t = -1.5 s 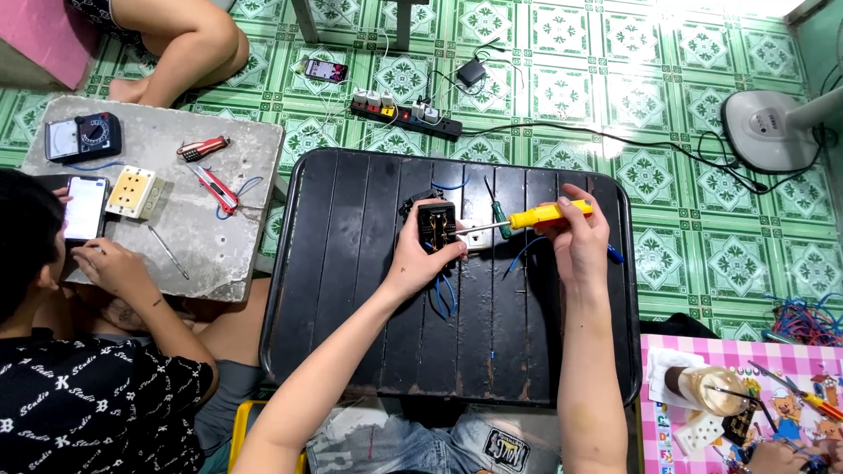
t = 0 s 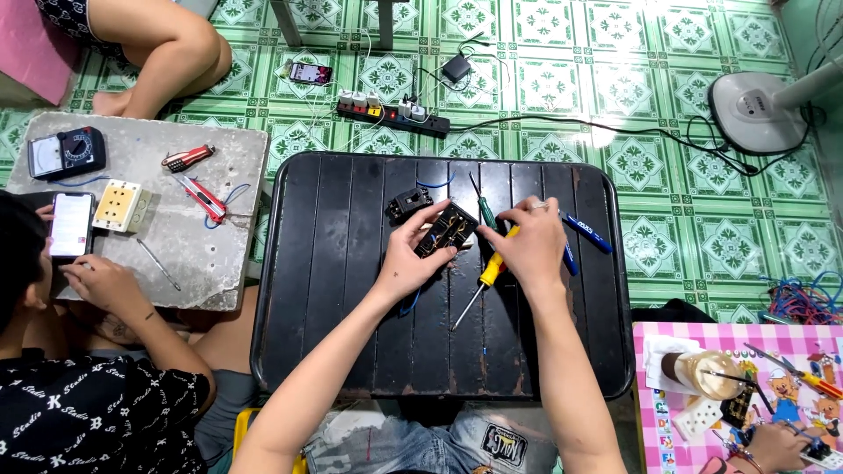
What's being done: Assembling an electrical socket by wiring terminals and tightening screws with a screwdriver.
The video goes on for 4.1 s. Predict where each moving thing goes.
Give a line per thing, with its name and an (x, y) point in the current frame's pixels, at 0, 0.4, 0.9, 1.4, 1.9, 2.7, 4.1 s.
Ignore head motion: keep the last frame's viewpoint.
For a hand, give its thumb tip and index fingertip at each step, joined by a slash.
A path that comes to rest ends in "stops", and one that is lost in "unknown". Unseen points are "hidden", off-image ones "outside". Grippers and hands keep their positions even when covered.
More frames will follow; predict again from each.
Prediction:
small green screwdriver: (483, 208) (520, 196) (508, 224) (493, 232) (495, 222) (531, 214) (495, 203)
blue-handled cutting pliers: (576, 234) (576, 234) (576, 234) (576, 234) (576, 234) (576, 234) (530, 215)
left hand: (455, 252)/(447, 200) (456, 253)/(450, 203) (455, 252)/(454, 208) (453, 253)/(455, 211) (455, 256)/(455, 211) (459, 268)/(457, 216) (429, 234)/(433, 201)
right hand: (486, 225)/(503, 221) (533, 195)/(540, 190) (513, 215)/(520, 207) (497, 230)/(501, 219) (507, 216)/(504, 202) (552, 199)/(558, 185) (533, 227)/(531, 197)

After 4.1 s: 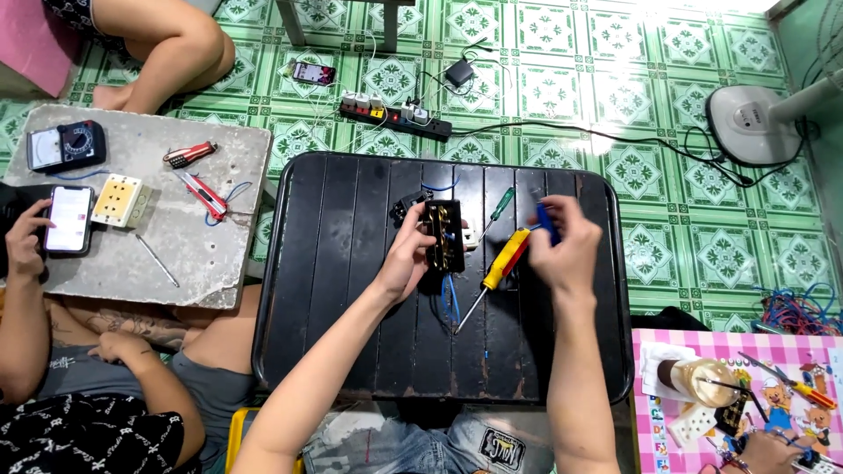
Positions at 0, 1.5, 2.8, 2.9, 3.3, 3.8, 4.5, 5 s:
black electrical socket: (444, 236) (432, 214) (437, 224) (435, 223) (432, 217) stops
blue-handled cutting pliers: (547, 222) (484, 240) (495, 245) (492, 245) (479, 243) (479, 248) stops
left hand: (436, 237)/(440, 205) (448, 230)/(434, 214) (450, 234)/(432, 230) (449, 233)/(429, 230) (446, 232)/(432, 219) (446, 230)/(433, 225) (447, 230)/(432, 220) (441, 234)/(428, 217)
right hand: (539, 233)/(538, 204) (468, 242)/(477, 221) (465, 252)/(476, 231) (462, 251)/(474, 230) (465, 247)/(471, 226) stops

